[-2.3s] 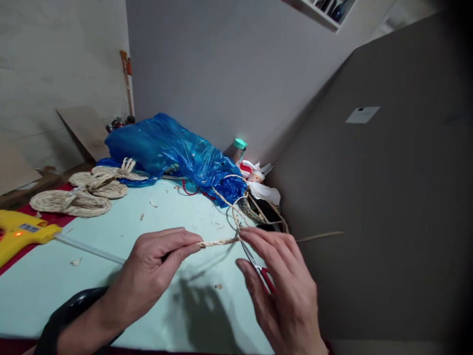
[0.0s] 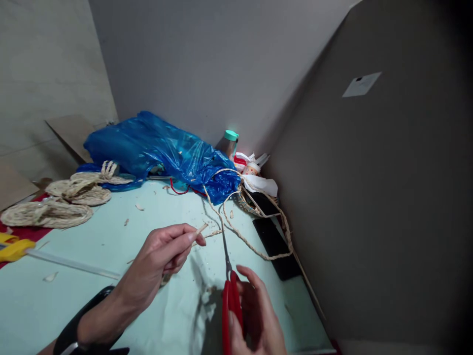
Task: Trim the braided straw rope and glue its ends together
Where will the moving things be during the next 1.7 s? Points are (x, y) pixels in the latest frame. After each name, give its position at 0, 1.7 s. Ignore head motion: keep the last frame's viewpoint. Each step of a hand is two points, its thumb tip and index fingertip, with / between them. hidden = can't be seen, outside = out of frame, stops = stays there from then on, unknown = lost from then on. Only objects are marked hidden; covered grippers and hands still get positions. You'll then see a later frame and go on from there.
braided straw rope: (200, 232) outside
red-handled scissors: (230, 281) outside
left hand: (197, 232)/(202, 246) outside
right hand: (233, 308)/(237, 275) outside

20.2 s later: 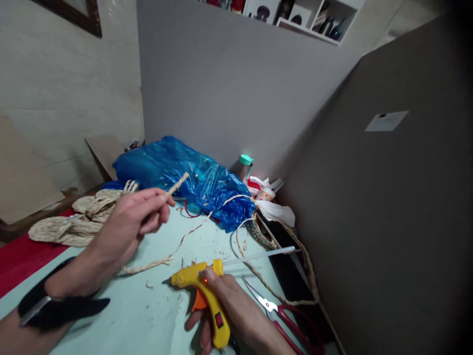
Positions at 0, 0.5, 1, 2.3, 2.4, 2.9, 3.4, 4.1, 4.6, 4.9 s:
braided straw rope: (174, 188) (210, 234) (219, 254) (206, 266) (210, 261) (206, 267) (211, 275) (210, 275) (209, 279) (207, 281)
yellow hot glue gun: (205, 284) (217, 300) stops
left hand: (173, 195)/(173, 209) (202, 239)/(200, 261) (213, 255)/(199, 287) (214, 268)/(217, 279) (210, 257)/(217, 264) (219, 275)/(224, 268) (224, 283)/(228, 272) (215, 272)/(217, 250) (215, 274)/(219, 250) (211, 278)/(220, 251)
right hand: (210, 261)/(193, 319) (225, 259)/(217, 253) (242, 265)/(234, 244) (223, 301)/(210, 265) (226, 298)/(217, 260) (228, 303)/(221, 264) (239, 285)/(234, 264) (224, 278)/(222, 268) (216, 279)/(217, 277) (215, 279)/(218, 280)

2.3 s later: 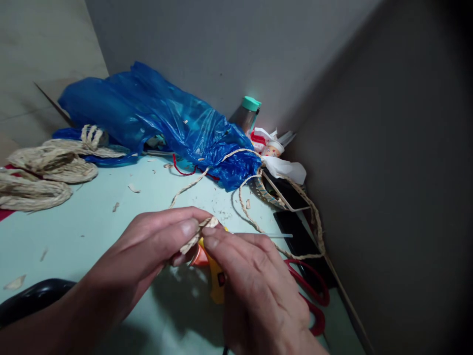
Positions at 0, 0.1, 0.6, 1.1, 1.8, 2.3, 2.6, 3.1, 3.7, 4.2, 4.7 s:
braided straw rope: (200, 235) (205, 227) (199, 235) (208, 244) (206, 245) (205, 249) (203, 252) (218, 239) (221, 240) (219, 237) (226, 233)
left hand: (212, 237)/(217, 250) (205, 222)/(217, 230) (221, 245)/(226, 234) (227, 253)/(232, 237) (215, 239)/(215, 211) (214, 242)/(218, 211) (209, 246)/(220, 212) (218, 253)/(219, 213) (209, 244)/(220, 252) (208, 242)/(218, 250) (216, 241)/(224, 248)
right hand: (227, 276)/(205, 237) (231, 271)/(217, 227) (234, 275)/(223, 234) (250, 255)/(244, 231) (228, 249)/(225, 235) (215, 250)/(217, 247) (214, 249)/(219, 250) (232, 227)/(239, 231) (222, 238)/(230, 242) (219, 237)/(223, 246) (233, 224)/(234, 231)

